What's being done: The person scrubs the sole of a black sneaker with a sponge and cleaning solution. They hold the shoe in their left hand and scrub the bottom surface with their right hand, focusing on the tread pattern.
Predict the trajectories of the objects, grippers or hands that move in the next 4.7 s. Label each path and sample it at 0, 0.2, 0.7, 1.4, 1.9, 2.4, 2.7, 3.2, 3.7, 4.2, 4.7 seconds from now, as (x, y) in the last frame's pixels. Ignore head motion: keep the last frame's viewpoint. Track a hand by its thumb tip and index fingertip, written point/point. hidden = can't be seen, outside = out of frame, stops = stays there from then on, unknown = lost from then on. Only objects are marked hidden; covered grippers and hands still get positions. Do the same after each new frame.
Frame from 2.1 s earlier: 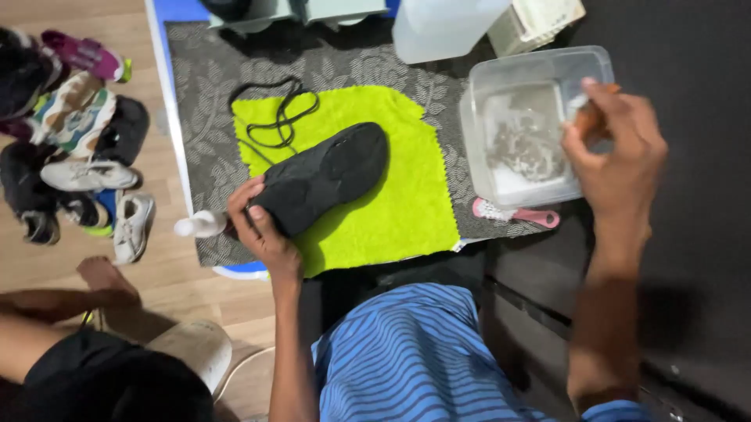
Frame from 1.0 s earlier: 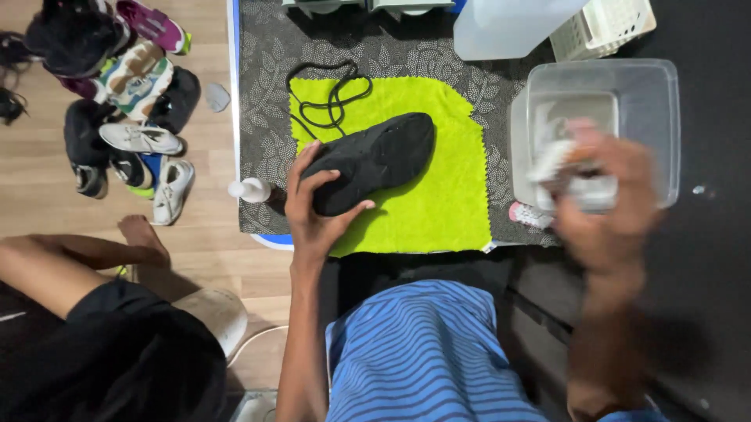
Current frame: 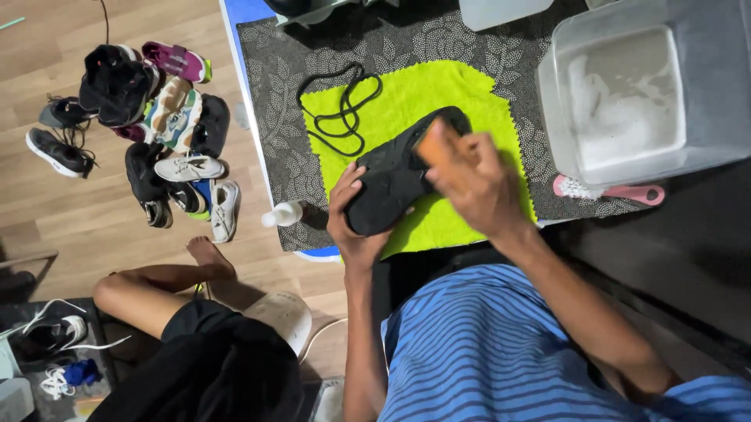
black sneaker: (401, 173) (401, 172) (402, 173) (398, 181) (393, 183) (390, 183) (394, 181) (396, 181) (378, 165) (381, 171) (377, 172)
orange wooden scrub brush: (441, 148) (439, 146) (456, 126) (430, 160) (433, 152) (435, 138) (439, 167) (451, 163) (431, 171) (441, 144) (438, 127)
left hand: (401, 201)/(363, 184) (401, 200)/(361, 183) (403, 201)/(362, 182) (404, 214)/(360, 196) (415, 216)/(363, 200) (413, 214)/(362, 201) (414, 215)/(362, 200) (406, 218)/(351, 194) (379, 194)/(328, 167) (395, 201)/(339, 179) (394, 199)/(339, 180)
right hand: (430, 170)/(436, 133) (435, 168)/(433, 142) (450, 138)/(453, 106) (424, 181)/(428, 153) (432, 168)/(427, 130) (440, 148)/(443, 110) (441, 184)/(444, 138) (448, 180)/(456, 132) (425, 195)/(418, 156) (436, 162)/(420, 137) (432, 144)/(423, 119)

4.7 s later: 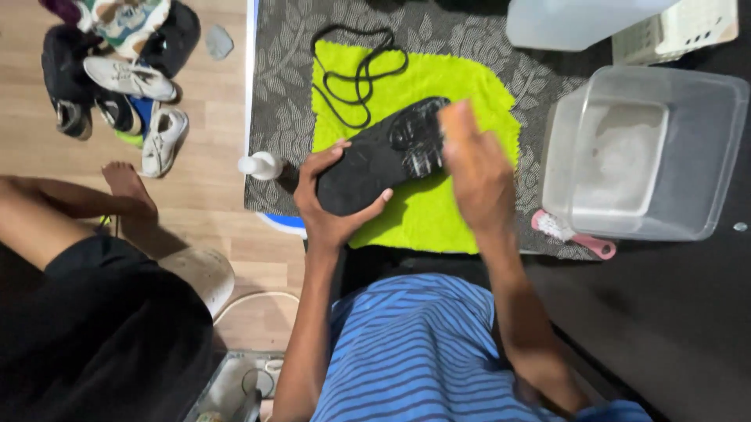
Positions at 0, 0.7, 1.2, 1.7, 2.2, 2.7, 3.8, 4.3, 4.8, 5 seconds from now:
orange wooden scrub brush: (459, 131) (452, 117) (415, 163) (451, 168) (463, 152) (455, 169) (402, 198) (409, 177) (422, 147) (461, 121)
left hand: (390, 190)/(339, 153) (389, 193)/(338, 155) (390, 198)/(340, 162) (392, 197)/(342, 161) (394, 198)/(342, 162) (392, 199)/(343, 160) (393, 205)/(349, 161) (399, 202)/(353, 162) (402, 203)/(356, 161) (403, 199)/(357, 157)
right hand: (447, 146)/(447, 117) (439, 128)/(445, 89) (402, 181)/(396, 151) (434, 181)/(449, 137) (465, 164)/(473, 127) (448, 186)/(467, 140) (386, 215)/(392, 176) (388, 192)/(400, 148) (411, 156)/(412, 111) (453, 126)/(464, 83)

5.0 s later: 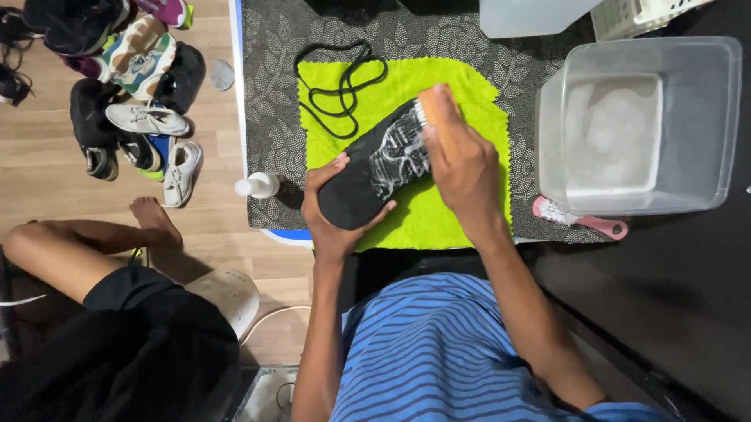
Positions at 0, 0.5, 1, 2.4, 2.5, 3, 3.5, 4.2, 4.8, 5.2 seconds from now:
orange wooden scrub brush: (438, 120) (442, 103) (424, 136) (452, 115) (451, 117) (448, 121) (452, 118) (444, 106) (434, 119) (417, 186)
right hand: (431, 125)/(436, 83) (436, 115)/(446, 73) (415, 162)/(405, 135) (454, 122)/(462, 80) (454, 126)/(466, 89) (449, 132)/(463, 92) (446, 140)/(463, 101) (437, 115)/(447, 77) (423, 125)/(428, 83) (392, 201)/(403, 156)

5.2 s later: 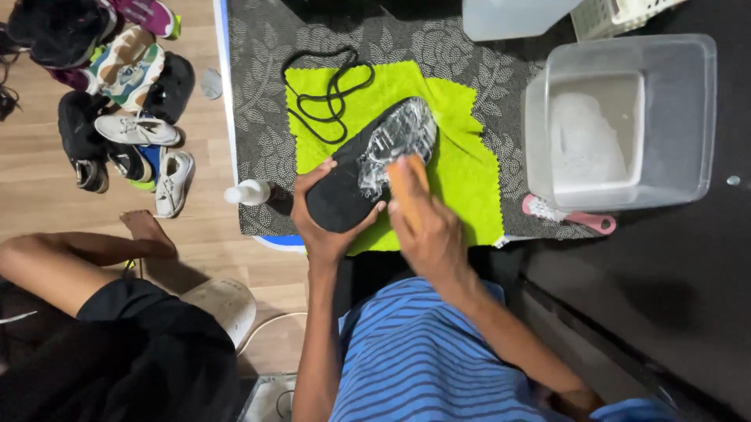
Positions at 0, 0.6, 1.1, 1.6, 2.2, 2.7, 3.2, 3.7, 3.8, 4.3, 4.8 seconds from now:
orange wooden scrub brush: (406, 188) (404, 197) (439, 171) (409, 195) (351, 235) (351, 236) (418, 154) (413, 168) (382, 201) (427, 136) (364, 212)
left hand: (383, 204)/(328, 171) (375, 202)/(318, 174) (381, 211)/(324, 182) (384, 210)/(322, 186) (315, 234)/(324, 187) (323, 240)/(323, 184) (381, 200)/(324, 181) (382, 201)/(324, 180) (376, 211)/(323, 182) (387, 203)/(329, 182) (361, 242)/(325, 186)
right hand: (382, 203)/(391, 158) (383, 216)/(386, 175) (431, 185)/(448, 144) (405, 214)/(401, 170) (328, 274)/(315, 238) (332, 277)/(318, 240) (397, 178)/(404, 136) (388, 196)/(394, 162) (361, 237)/(370, 195) (403, 163)/(407, 121) (346, 257)/(330, 217)

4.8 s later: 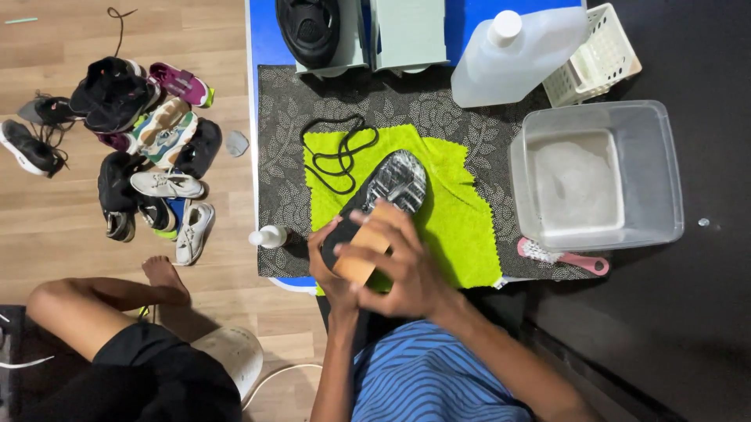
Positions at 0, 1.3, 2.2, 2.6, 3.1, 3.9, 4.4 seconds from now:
orange wooden scrub brush: (365, 249) (351, 261) (360, 254) (385, 217) (388, 199) (360, 217) (369, 208)
left hand: (363, 278)/(332, 228) (326, 257)/(333, 229) (330, 247)/(329, 224) (379, 243)/(332, 224) (382, 242)/(330, 222) (354, 245)/(334, 223) (367, 241)/(334, 225)
right hand: (349, 289)/(335, 253) (337, 300)/(326, 266) (339, 292)/(331, 258) (364, 250)/(357, 217) (376, 225)/(367, 192) (338, 247)/(332, 218) (351, 239)/(339, 207)

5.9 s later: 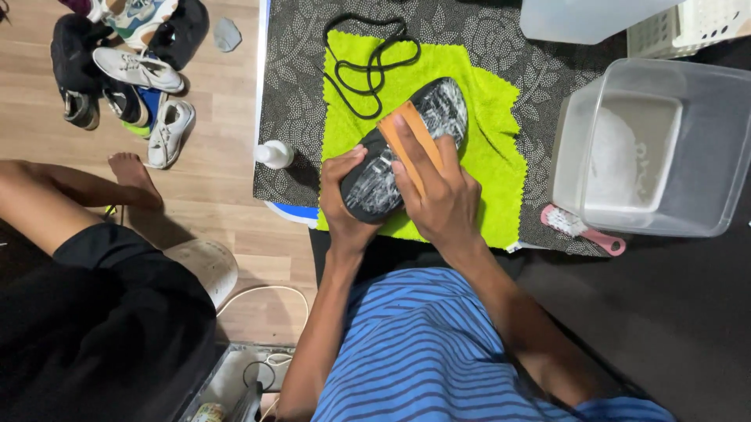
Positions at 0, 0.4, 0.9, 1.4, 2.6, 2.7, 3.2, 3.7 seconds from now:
orange wooden scrub brush: (411, 145) (439, 180) (455, 159) (470, 102) (469, 113) (468, 135) (462, 108) (469, 119)
right hand: (397, 163)/(397, 124) (427, 195)/(429, 158) (447, 174)/(451, 138) (472, 108)/(480, 70) (473, 132)/(479, 87) (467, 154)/(479, 104) (465, 123)/(470, 82) (465, 135)/(464, 111)

